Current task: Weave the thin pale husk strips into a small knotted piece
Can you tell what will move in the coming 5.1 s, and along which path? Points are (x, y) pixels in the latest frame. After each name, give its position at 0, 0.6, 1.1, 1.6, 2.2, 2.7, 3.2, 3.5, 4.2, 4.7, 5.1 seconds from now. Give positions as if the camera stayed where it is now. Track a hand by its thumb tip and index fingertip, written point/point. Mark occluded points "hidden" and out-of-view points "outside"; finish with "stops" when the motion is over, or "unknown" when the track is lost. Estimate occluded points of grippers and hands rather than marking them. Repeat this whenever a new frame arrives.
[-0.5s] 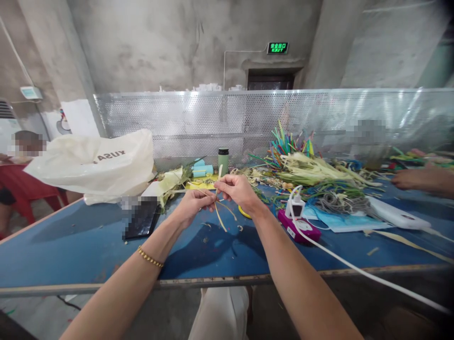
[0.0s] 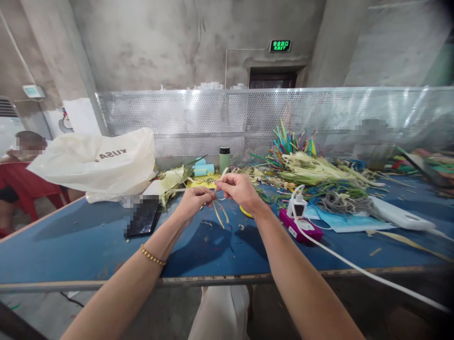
knotted piece of pale husk strips: (215, 195) (206, 192) (210, 190) (211, 191) (209, 190) (208, 190) (208, 189) (207, 189) (208, 185) stops
left hand: (215, 198)/(215, 200) (206, 189)/(205, 191) (212, 190)/(211, 192) (214, 190)/(213, 193) (210, 191)/(208, 191) (209, 187)/(207, 189) (211, 189)/(209, 187) (210, 189)/(207, 187) (210, 184)/(211, 180) stops
right hand: (215, 183)/(218, 190) (209, 190)/(206, 191) (213, 185)/(210, 187) (215, 185)/(212, 187) (211, 188)/(207, 190) (210, 190)/(206, 192) (212, 187)/(209, 188) (210, 188)/(208, 189) (213, 184)/(209, 184) stops

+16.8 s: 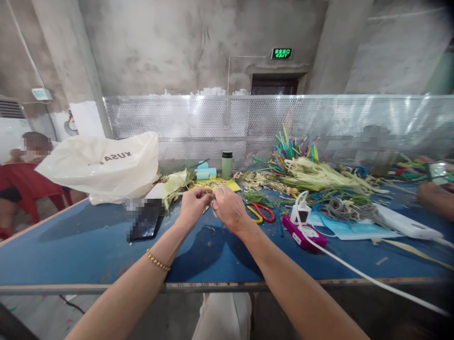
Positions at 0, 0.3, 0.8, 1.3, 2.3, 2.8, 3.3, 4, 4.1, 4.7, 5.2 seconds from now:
knotted piece of pale husk strips: (213, 198) (212, 196) (208, 196) (210, 195) (210, 195) (209, 194) (201, 192) (208, 194) (209, 195) (212, 194) (213, 196)
left hand: (212, 196)/(213, 194) (213, 195)/(213, 192) (210, 196)/(210, 191) (211, 194)/(213, 188) (212, 194)/(214, 188) (209, 189)/(209, 183) (202, 185)/(201, 179) (210, 194)/(210, 185) (211, 195)/(209, 185) (218, 197)/(213, 193) (218, 203)/(215, 190)

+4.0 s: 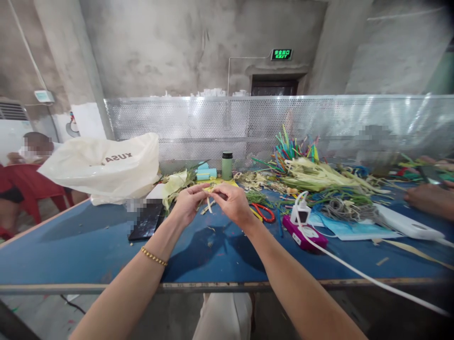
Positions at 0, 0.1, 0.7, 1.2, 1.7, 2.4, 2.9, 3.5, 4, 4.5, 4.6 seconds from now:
left hand: (211, 194)/(210, 186) (211, 195)/(209, 185) (218, 198)/(213, 194) (218, 204)/(215, 191) (218, 201)/(214, 206) (216, 200)/(211, 208) (212, 200)/(210, 205) (213, 201)/(211, 206) (209, 198)/(206, 204) (213, 196)/(210, 203) (213, 196)/(210, 204)
right hand: (211, 194)/(209, 196) (211, 194)/(210, 197) (214, 193)/(214, 194) (212, 201)/(215, 202) (214, 197)/(216, 197) (215, 197)/(217, 200) (214, 196)/(215, 201) (216, 202)/(218, 208) (221, 200)/(216, 199) (221, 185)/(216, 187) (216, 189)/(215, 190)

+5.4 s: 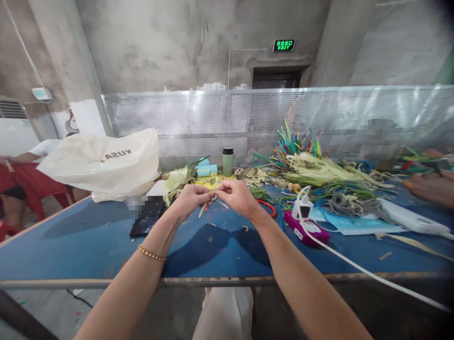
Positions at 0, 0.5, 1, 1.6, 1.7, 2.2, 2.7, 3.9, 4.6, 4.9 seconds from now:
knotted piece of pale husk strips: (214, 195) (214, 196) (214, 198) (213, 202) (214, 202) (218, 210) (216, 199) (216, 196) stops
left hand: (218, 195)/(213, 203) (218, 198)/(213, 206) (217, 200)/(212, 206) (215, 207)/(214, 212) (216, 209)/(214, 215) (220, 222)/(217, 225) (219, 202)/(217, 206) (219, 193)/(216, 205) (217, 194)/(216, 196) (217, 193)/(214, 196)
right hand: (216, 193)/(216, 196) (216, 193)/(217, 197) (217, 196)/(215, 194) (212, 196)/(211, 197) (211, 195)/(211, 197) (211, 190)/(211, 192) (216, 184)/(218, 192) (217, 181)/(223, 188) (224, 175)/(223, 176) (227, 174)/(225, 177)

